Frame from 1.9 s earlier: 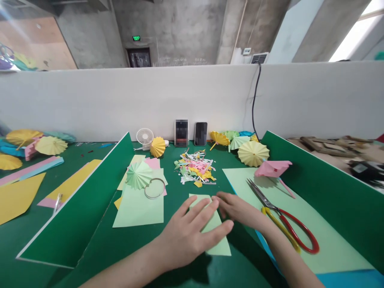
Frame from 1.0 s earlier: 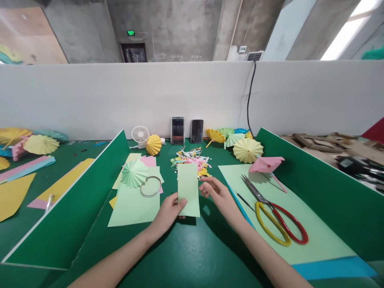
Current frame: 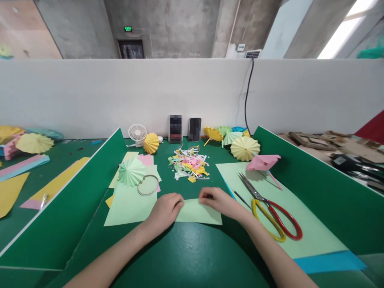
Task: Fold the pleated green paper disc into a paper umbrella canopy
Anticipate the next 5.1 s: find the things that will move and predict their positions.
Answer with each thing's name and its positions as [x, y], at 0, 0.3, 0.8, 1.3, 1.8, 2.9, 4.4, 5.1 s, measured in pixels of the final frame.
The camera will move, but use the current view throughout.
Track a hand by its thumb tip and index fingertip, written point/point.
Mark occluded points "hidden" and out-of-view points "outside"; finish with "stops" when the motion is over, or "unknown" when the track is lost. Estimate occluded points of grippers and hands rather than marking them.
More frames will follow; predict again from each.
light green paper strip: [197, 211] [190, 203] [190, 203] [192, 208] [199, 202] stops
thin roll of tape: [148, 185] [148, 185] [148, 185] [148, 185] [165, 176] [172, 193] stops
thin black and clear pen: [242, 199] [226, 193] [205, 184] [191, 197] hidden [199, 192] stops
left hand: [182, 201]/[184, 207] [178, 198]/[179, 202] [177, 196]/[180, 200] [169, 189]/[169, 192] [165, 182]/[166, 187] [185, 209]/[186, 210] stops
right hand: [201, 198]/[202, 203] [234, 188]/[234, 190] [213, 187]/[210, 188] [200, 198]/[196, 200] [199, 192]/[193, 189] [192, 211]/[186, 203] [188, 212]/[187, 203] [189, 213]/[191, 202]

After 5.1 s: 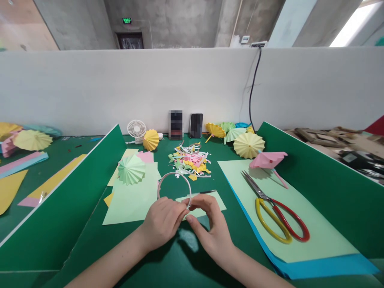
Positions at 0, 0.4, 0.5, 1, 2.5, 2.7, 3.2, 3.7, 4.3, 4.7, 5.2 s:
light green paper strip: [202, 203] [202, 203] [202, 203] [202, 203] [194, 198] stops
thin roll of tape: [174, 192] [175, 190] [179, 188] [184, 187] [208, 199] [207, 199] [208, 206] [209, 207] [213, 207] [216, 205] [217, 207]
left hand: [184, 211]/[187, 210] [185, 208]/[187, 204] [186, 207]/[188, 201] [185, 203]/[189, 201] [185, 251]/[182, 227] [185, 251]/[183, 224] [186, 250]/[183, 223] [185, 252]/[188, 221] stops
right hand: [190, 214]/[191, 203] [194, 207]/[190, 208] [197, 202]/[195, 205] [212, 185]/[211, 188] [192, 211]/[189, 215] [189, 210]/[188, 215] [188, 210]/[188, 216] [188, 210]/[187, 216] [193, 209]/[194, 214] [192, 214]/[194, 218] [194, 210]/[196, 216]

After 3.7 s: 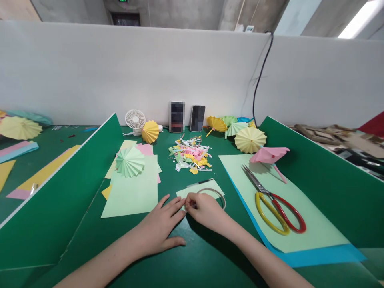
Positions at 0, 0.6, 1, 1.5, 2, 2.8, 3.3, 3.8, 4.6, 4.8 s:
thin roll of tape: [211, 201] [216, 201] [219, 199] stops
left hand: [187, 245]/[189, 214] [187, 242]/[188, 217] [187, 243]/[187, 217] [188, 243]/[188, 216] [189, 237]/[192, 212] [194, 237]/[194, 213] [193, 233]/[194, 214] [193, 231]/[194, 215] [195, 235]/[198, 212] [196, 235]/[199, 210]
right hand: [190, 204]/[189, 210] [195, 203]/[196, 208] [194, 208]/[196, 211] [196, 204]/[198, 210] [195, 204]/[196, 209] [198, 205]/[197, 211] [198, 205]/[200, 211] [204, 204]/[203, 207] stops

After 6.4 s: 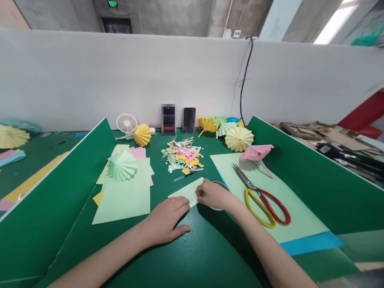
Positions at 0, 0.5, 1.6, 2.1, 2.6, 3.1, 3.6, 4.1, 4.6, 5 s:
thin roll of tape: [217, 196] [217, 195] [216, 194] [217, 196] [224, 195] [223, 189] [220, 188] [219, 189] [220, 192] [223, 192]
left hand: [192, 229]/[194, 208] [193, 233]/[194, 208] [194, 233]/[195, 213] [196, 217]/[201, 207] [192, 216]/[200, 207] [192, 216]/[200, 207] [196, 212]/[199, 211] [196, 205]/[205, 202] stops
right hand: [201, 199]/[199, 201] [208, 205]/[200, 196] [203, 201]/[201, 205] [206, 208]/[202, 204] [213, 204]/[206, 200] [210, 198]/[207, 201] [212, 198]/[207, 199] [211, 198]/[207, 200] [212, 203]/[206, 199] [214, 199]/[207, 193]

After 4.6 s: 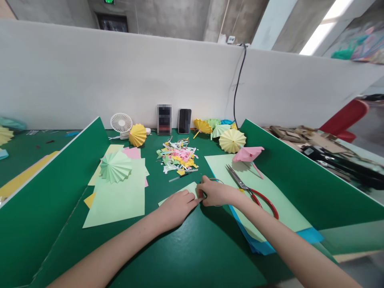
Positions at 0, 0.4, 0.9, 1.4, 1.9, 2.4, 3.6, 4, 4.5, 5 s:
light green paper strip: [183, 193] [184, 193] [184, 193] [182, 193] [182, 194] [181, 195] [155, 180] [150, 181] [131, 152] [141, 155]
thin roll of tape: [214, 192] [216, 192] [217, 190] [217, 191] [218, 194] [224, 187] stops
red and yellow handled scissors: [250, 193] [250, 193] [250, 193] [250, 193] [250, 193] [250, 193] [250, 193] [249, 193] [215, 168] [181, 185]
left hand: [191, 207]/[198, 204] [191, 207]/[198, 204] [192, 208]/[200, 202] [195, 205]/[199, 202] [195, 207]/[197, 207] [194, 217]/[199, 204] [171, 183]/[171, 194] [167, 181]/[173, 188] [157, 148]/[161, 152] [165, 153]/[170, 155]
right hand: [206, 203]/[201, 199] [208, 199]/[201, 193] [208, 197]/[203, 197] [205, 196]/[203, 200] [209, 196]/[204, 198] [214, 183]/[205, 177] [231, 177]/[233, 180] [245, 196]/[252, 201] [210, 177]/[205, 170] [187, 202]/[175, 185]

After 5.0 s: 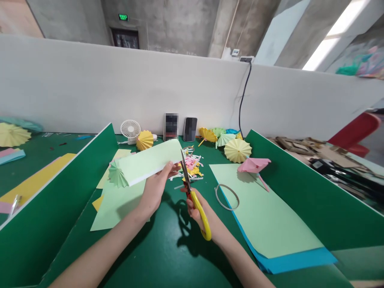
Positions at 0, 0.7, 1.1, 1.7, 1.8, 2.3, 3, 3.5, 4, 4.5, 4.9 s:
light green paper strip: [151, 162] [159, 163] [159, 164] [160, 165] [161, 165] [162, 167] [159, 169] [162, 172] [164, 172] [164, 169] [163, 168]
left hand: [173, 161]/[177, 163] [178, 166]/[181, 166] [179, 167]/[182, 165] [179, 169]/[181, 167] [179, 168]/[180, 167] [181, 170]/[183, 171] [177, 167]/[177, 176] [181, 172]/[180, 176] [182, 171]/[181, 179] [180, 169]/[179, 179] [178, 169]/[177, 178]
right hand: [194, 211]/[181, 193] [194, 211]/[183, 192] [191, 208]/[185, 199] [185, 204]/[186, 204] [186, 206]/[183, 202] [190, 205]/[190, 210] [189, 210]/[181, 204] [193, 210]/[183, 205] [192, 206]/[183, 204] [189, 193]/[184, 203] [188, 192]/[181, 201]

